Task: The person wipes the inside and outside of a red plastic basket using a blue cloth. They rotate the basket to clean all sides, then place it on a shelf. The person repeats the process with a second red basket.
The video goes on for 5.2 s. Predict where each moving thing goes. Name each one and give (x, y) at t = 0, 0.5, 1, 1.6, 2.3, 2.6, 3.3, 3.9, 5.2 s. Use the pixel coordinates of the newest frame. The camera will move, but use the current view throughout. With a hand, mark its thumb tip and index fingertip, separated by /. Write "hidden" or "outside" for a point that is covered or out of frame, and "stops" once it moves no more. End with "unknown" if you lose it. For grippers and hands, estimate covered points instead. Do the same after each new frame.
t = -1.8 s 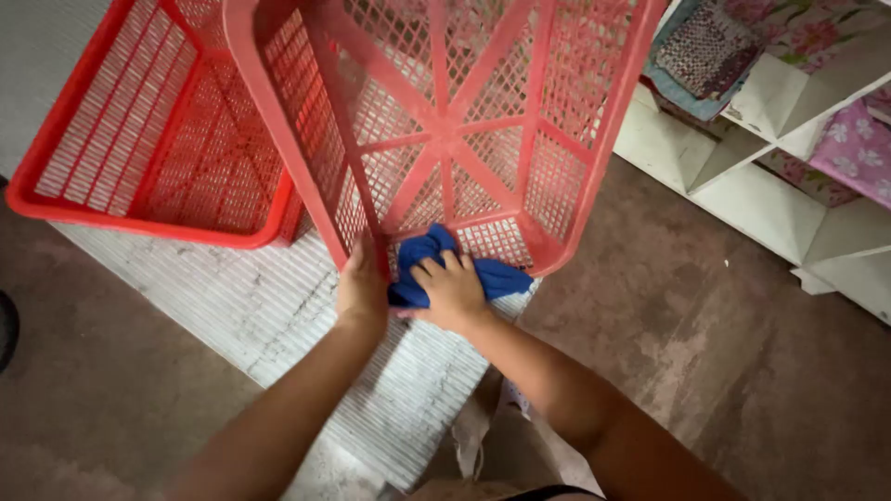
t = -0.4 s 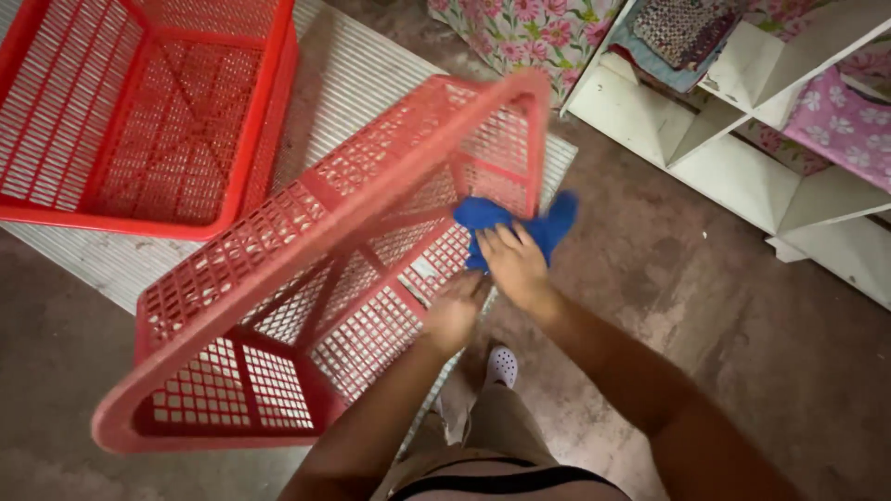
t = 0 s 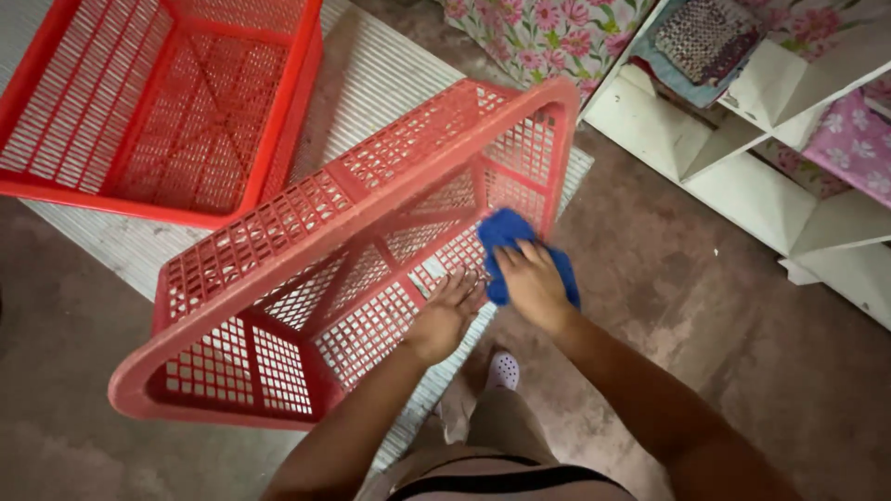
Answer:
faded red plastic basket: (355, 262) (404, 226) (429, 160) (425, 159) (423, 165) (423, 167) (396, 149) (426, 119) (388, 142)
blue cloth: (523, 253) (523, 268) (487, 247) (444, 272) (399, 255) (401, 279) (400, 270) (516, 220) (462, 254)
left hand: (476, 316)/(484, 284) (450, 327)/(435, 296) (446, 282)/(441, 248) (378, 306)/(395, 288) (348, 317)/(353, 323) (359, 322)/(369, 328) (316, 307)/(316, 284) (456, 291)/(457, 265) (404, 315)/(399, 270)
right hand: (509, 268)/(494, 249) (500, 304)/(497, 266) (471, 287)/(466, 258) (426, 302)/(405, 285) (362, 279)/(341, 248) (374, 323)/(359, 296) (370, 311)/(356, 282) (477, 240)/(469, 236) (428, 276)/(421, 242)

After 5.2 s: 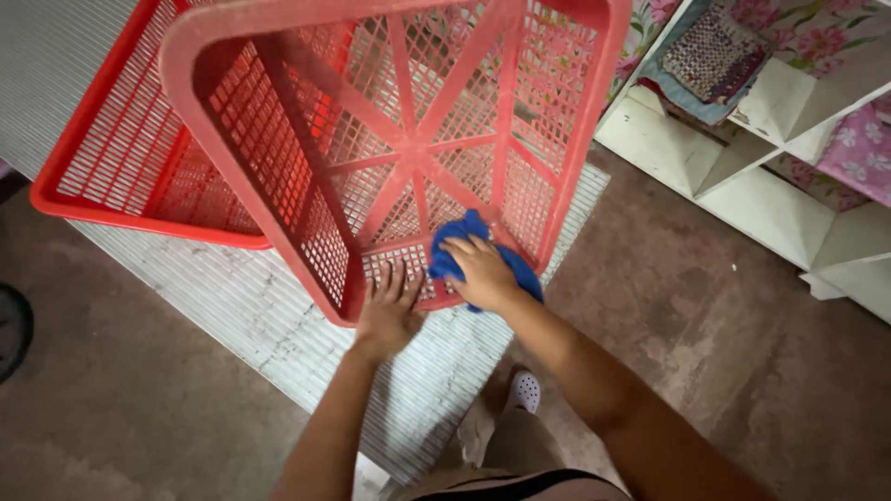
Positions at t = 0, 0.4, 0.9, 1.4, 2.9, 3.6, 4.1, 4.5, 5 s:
faded red plastic basket: (411, 150) (412, 148) (417, 148) (403, 151) (430, 191) (431, 183) (433, 179) (431, 184) (453, 186)
blue cloth: (480, 256) (462, 276) (413, 274) (415, 273) (522, 274) (458, 258) (396, 259) (386, 278) (503, 243)
left hand: (425, 315)/(420, 272) (415, 308)/(412, 292) (378, 320)/(376, 324) (297, 319)/(340, 280) (474, 301)/(471, 262) (423, 303)/(417, 278) (358, 311)/(334, 270) (353, 329)/(338, 279) (459, 321)/(436, 253)
right hand: (447, 278)/(441, 245) (435, 303)/(427, 279) (378, 297)/(368, 269) (370, 300)/(368, 270) (505, 313)/(499, 274) (434, 260)/(426, 236) (361, 259)/(350, 244) (356, 314)/(335, 271) (487, 245)/(503, 212)

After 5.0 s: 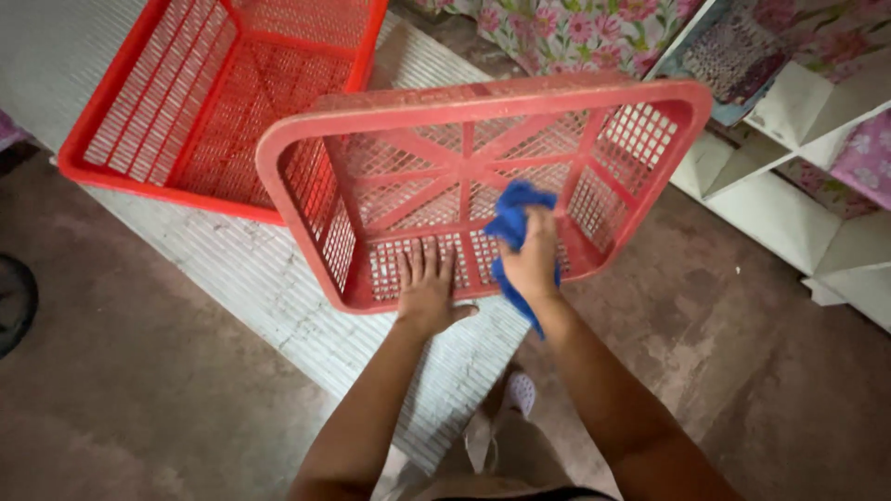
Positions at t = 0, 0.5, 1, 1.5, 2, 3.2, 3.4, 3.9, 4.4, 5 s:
faded red plastic basket: (471, 181) (458, 171) (491, 170) (470, 197) (483, 191) (481, 192) (481, 196) (480, 197) (482, 193) (489, 194)
blue cloth: (519, 239) (537, 263) (604, 226) (473, 140) (480, 160) (540, 155) (494, 163) (509, 219) (442, 236) (453, 166)
left hand: (473, 317)/(451, 248) (488, 307)/(467, 260) (536, 269)/(512, 262) (455, 209)/(439, 161) (473, 212)/(421, 152) (432, 199)/(384, 148) (439, 208)/(385, 156) (398, 149)/(382, 157) (387, 137)/(379, 160) (408, 137)/(389, 141)
right hand: (503, 241)/(520, 209) (520, 260)/(530, 232) (586, 209)/(581, 194) (483, 181)/(467, 153) (463, 192)/(447, 164) (524, 202)/(526, 167) (448, 194)/(449, 167) (537, 252)/(500, 249) (472, 260)/(446, 264) (400, 205)/(396, 187)

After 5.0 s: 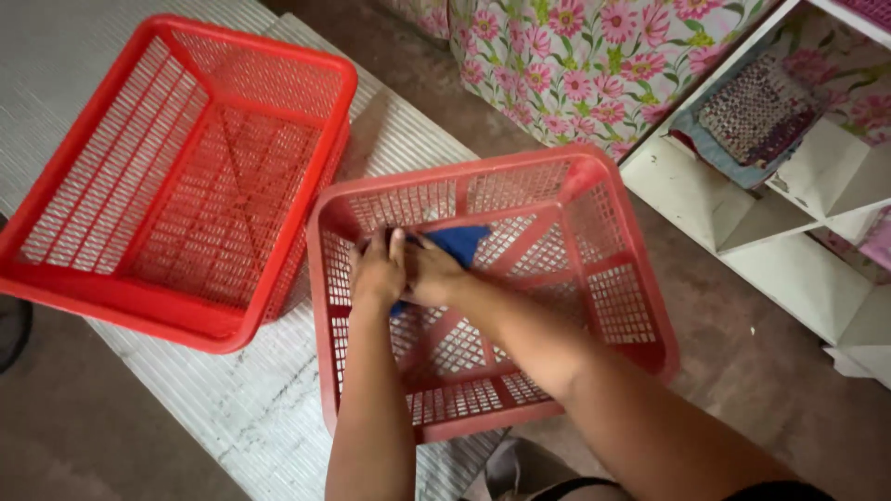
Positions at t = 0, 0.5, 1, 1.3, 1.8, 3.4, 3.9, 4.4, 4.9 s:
faded red plastic basket: (484, 289) (485, 285) (475, 280) (477, 279) (475, 279) (471, 277) (460, 270) (466, 276) (492, 265)
blue cloth: (448, 250) (450, 281) (532, 215) (537, 236) (529, 216) (350, 346) (529, 294) (562, 322) (546, 407)
left hand: (399, 230)/(381, 226) (395, 221)/(375, 210) (426, 260)/(372, 211) (429, 261)/(372, 207) (428, 264)/(366, 212) (419, 255)/(367, 206) (423, 253)/(363, 204) (479, 339)/(472, 325) (497, 358)/(504, 347)
right hand: (390, 291)/(387, 271) (378, 324)/(374, 306) (530, 238)/(534, 213) (520, 258)/(533, 236) (512, 231)/(523, 207) (420, 371)/(430, 358) (520, 267)/(513, 280) (572, 321)/(587, 301) (552, 371)/(553, 360)

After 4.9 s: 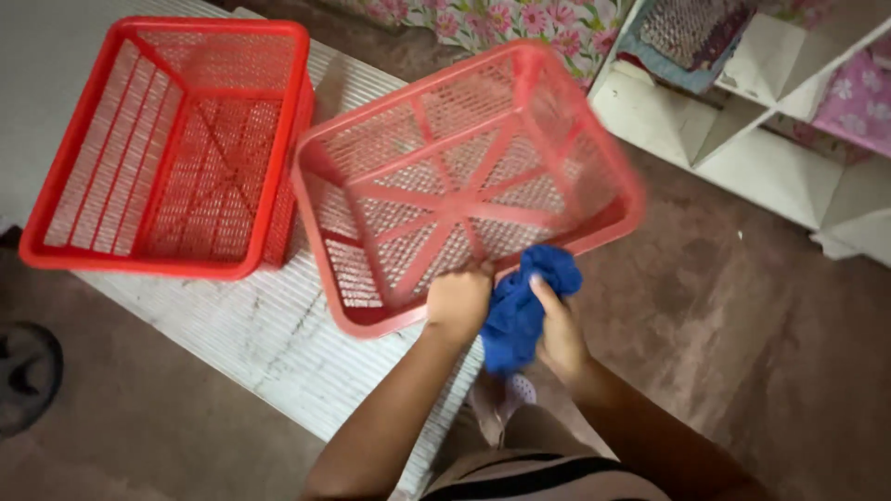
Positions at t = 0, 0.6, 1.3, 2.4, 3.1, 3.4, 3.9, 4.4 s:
faded red plastic basket: (459, 195) (496, 124) (442, 218) (445, 227) (443, 224) (446, 214) (468, 193) (432, 203)
blue cloth: (526, 306) (590, 210) (552, 299) (514, 313) (447, 362) (542, 291) (521, 341) (574, 269)
left hand: (479, 277)/(486, 269) (460, 296)/(455, 270) (404, 356)/(402, 351) (399, 361)/(403, 361) (366, 375)/(356, 369) (419, 368)/(409, 364) (466, 345)/(460, 340) (475, 336)/(457, 328)
right hand: (525, 270)/(527, 266) (503, 255)/(487, 244) (521, 333)/(513, 306) (499, 332)/(482, 316) (405, 378)/(392, 367) (515, 322)/(501, 300) (507, 372)/(489, 338) (560, 314)/(546, 294)

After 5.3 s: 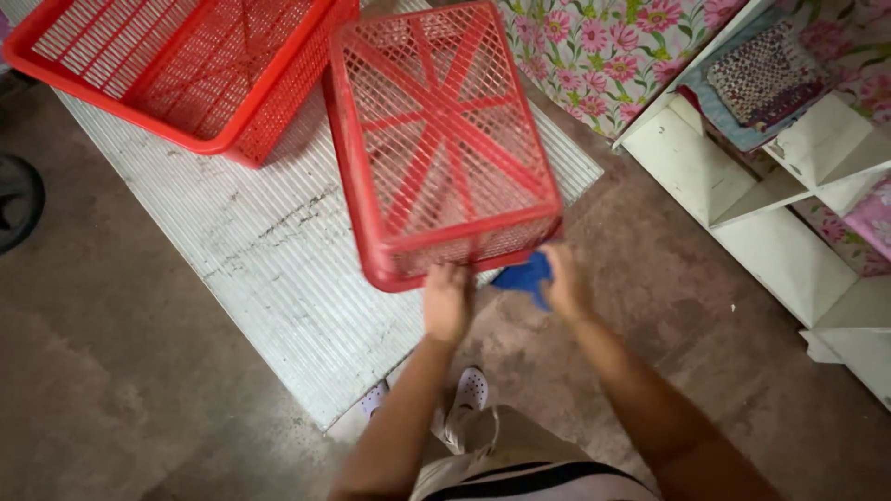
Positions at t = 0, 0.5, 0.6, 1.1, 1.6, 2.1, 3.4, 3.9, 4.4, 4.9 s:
faded red plastic basket: (443, 142) (453, 146) (451, 147) (447, 151) (464, 154) (463, 152) (427, 147) (456, 144) (453, 150) (451, 159)
blue cloth: (526, 277) (489, 300) (513, 287) (529, 280) (526, 285) (499, 302) (512, 288) (556, 253) (545, 255) (527, 264)
left hand: (469, 282)/(466, 277) (418, 299)/(408, 301) (415, 302)/(402, 301) (410, 303)/(399, 298) (419, 303)/(407, 297) (437, 307)/(431, 300) (492, 285)/(490, 277) (413, 266)/(402, 262) (417, 276)/(411, 280) (445, 323)/(451, 312)
right hand: (541, 280)/(540, 248) (500, 292)/(489, 269) (531, 280)/(524, 255) (544, 278)/(542, 251) (545, 277)/(542, 253) (501, 304)/(490, 278) (522, 302)/(515, 266) (557, 252)/(560, 232) (552, 255)/(543, 234) (530, 257)/(518, 235)

